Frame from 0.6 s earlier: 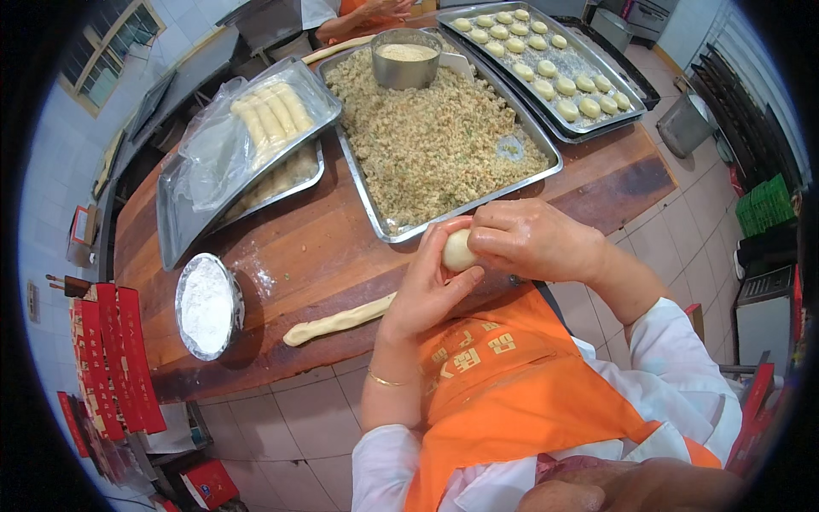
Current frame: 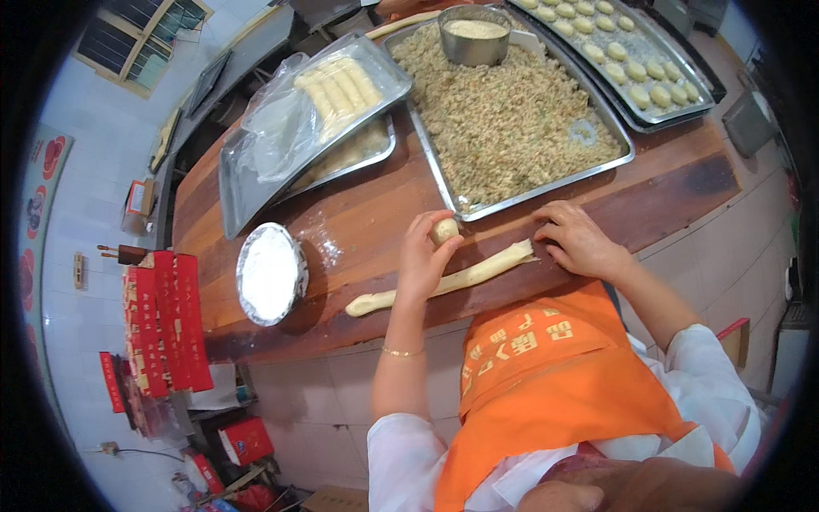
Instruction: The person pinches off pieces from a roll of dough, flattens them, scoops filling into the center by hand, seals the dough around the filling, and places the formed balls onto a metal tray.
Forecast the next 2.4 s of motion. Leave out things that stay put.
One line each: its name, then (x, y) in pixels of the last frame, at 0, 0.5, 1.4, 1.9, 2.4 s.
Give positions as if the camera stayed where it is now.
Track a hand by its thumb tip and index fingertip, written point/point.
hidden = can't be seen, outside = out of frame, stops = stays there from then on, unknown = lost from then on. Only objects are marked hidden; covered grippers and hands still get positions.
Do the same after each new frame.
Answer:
round filled dough ball: (444, 232) (434, 238) (418, 244) (411, 230) (508, 221)
left hand: (460, 242)/(452, 221) (421, 194)/(401, 182) (411, 208)/(392, 191) (396, 222)/(412, 212) (514, 212)/(503, 194)
right hand: (553, 247)/(543, 235) (581, 235)/(573, 219) (595, 229)/(590, 218) (559, 235)/(550, 219) (518, 243)/(500, 191)

